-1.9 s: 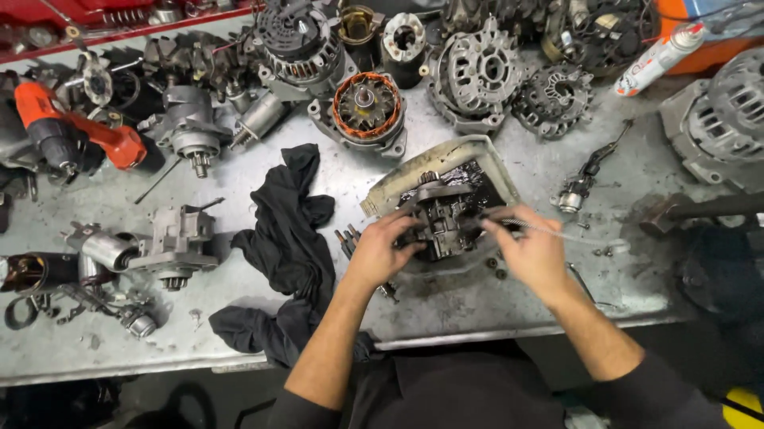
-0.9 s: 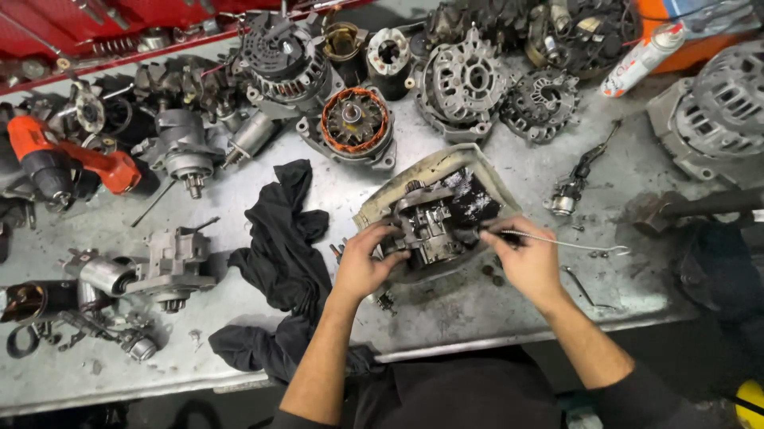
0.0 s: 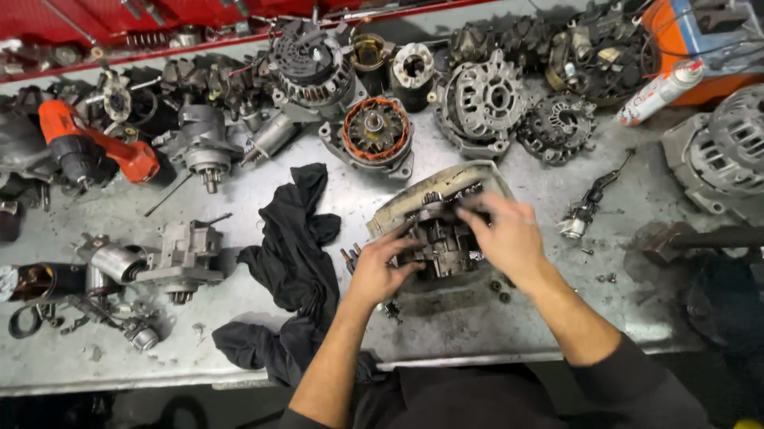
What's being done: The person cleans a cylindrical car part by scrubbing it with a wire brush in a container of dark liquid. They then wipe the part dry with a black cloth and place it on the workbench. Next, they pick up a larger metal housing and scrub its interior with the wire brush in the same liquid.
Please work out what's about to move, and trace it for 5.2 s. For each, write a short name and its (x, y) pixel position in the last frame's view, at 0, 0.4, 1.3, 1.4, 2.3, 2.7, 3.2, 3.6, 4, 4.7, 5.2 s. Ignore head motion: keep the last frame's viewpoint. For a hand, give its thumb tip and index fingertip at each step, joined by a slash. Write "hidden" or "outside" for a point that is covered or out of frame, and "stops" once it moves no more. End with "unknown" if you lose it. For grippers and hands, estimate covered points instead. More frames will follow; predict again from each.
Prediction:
wire brush with twisted wire handle: (492, 214) (495, 193) (507, 232) (491, 239) (495, 207) (482, 248) (493, 253) (501, 250) (506, 258) (509, 249) (459, 261)
left hand: (421, 267)/(419, 241) (422, 268)/(418, 240) (423, 264)/(408, 243) (423, 263)/(408, 242) (419, 265)/(405, 245) (419, 266)/(404, 248) (417, 264)/(403, 244) (418, 265)/(405, 246) (420, 266)/(405, 247) (422, 265)/(406, 243) (419, 264)/(396, 237)
right hand: (457, 215)/(462, 208) (462, 201)/(468, 193) (467, 230)/(471, 221) (467, 234)/(472, 227) (488, 212)/(495, 201) (461, 240)/(466, 232) (466, 244)/(469, 235) (468, 245)/(473, 238) (472, 254)/(477, 245) (487, 248)/(490, 240) (438, 251)/(441, 242)

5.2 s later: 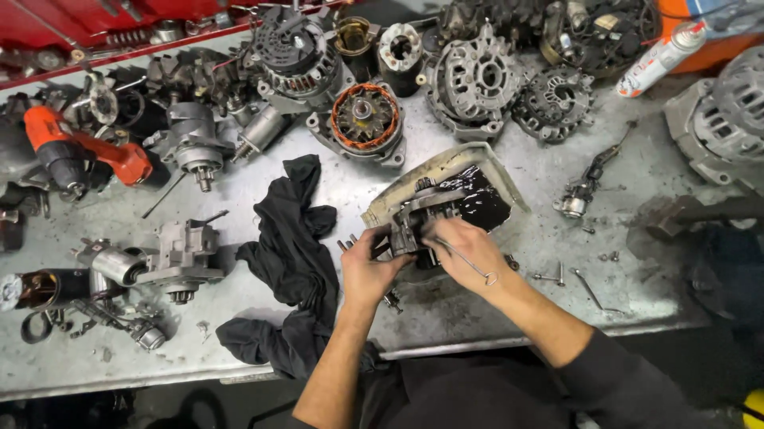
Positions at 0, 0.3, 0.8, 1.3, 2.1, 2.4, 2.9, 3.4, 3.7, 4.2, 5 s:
wire brush with twisted wire handle: (451, 250) (496, 214) (499, 186) (505, 174) (472, 166) (456, 169) (466, 169) (472, 163) (455, 163) (481, 163) (516, 194)
right hand: (431, 241)/(432, 232) (471, 214)/(475, 203) (469, 188)/(480, 180) (464, 179)/(472, 170) (446, 176)/(457, 166) (433, 178)/(441, 165) (447, 175)/(452, 165) (447, 170)/(459, 158) (431, 177)/(442, 161) (453, 179)/(461, 166) (481, 193)/(490, 185)

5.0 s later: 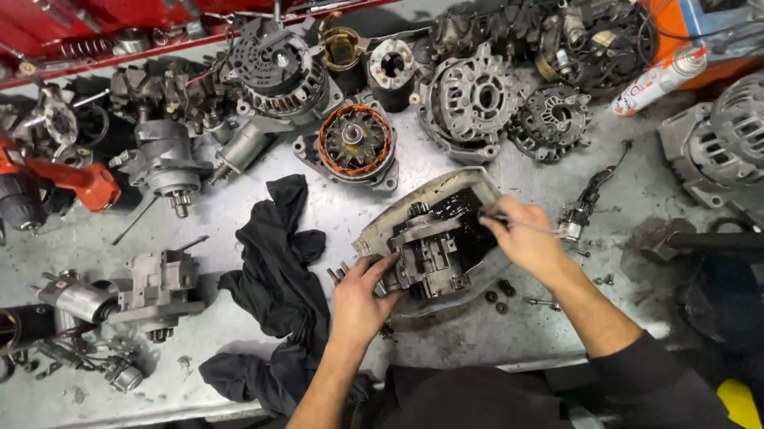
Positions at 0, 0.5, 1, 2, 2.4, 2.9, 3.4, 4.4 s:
wire brush with twisted wire handle: (519, 223) (537, 224) (505, 257) (489, 258) (506, 259) (528, 287) (507, 305) (574, 277)
grey metal starter housing: (427, 254) (426, 254) (431, 252) (435, 251) (435, 249) (434, 250) (433, 247) (450, 243)
left hand: (401, 294)/(397, 252) (403, 295)/(397, 255) (407, 293)/(397, 254) (407, 289)/(400, 250) (410, 288)/(400, 251) (408, 290)/(400, 252) (408, 290)/(400, 252) (438, 273)/(430, 244)
right hand: (483, 221)/(492, 213) (487, 216)/(498, 212) (483, 254)/(493, 250) (478, 251)/(486, 244) (491, 256)/(500, 255) (489, 272)/(499, 274) (470, 290)/(479, 283) (535, 269)/(543, 269)

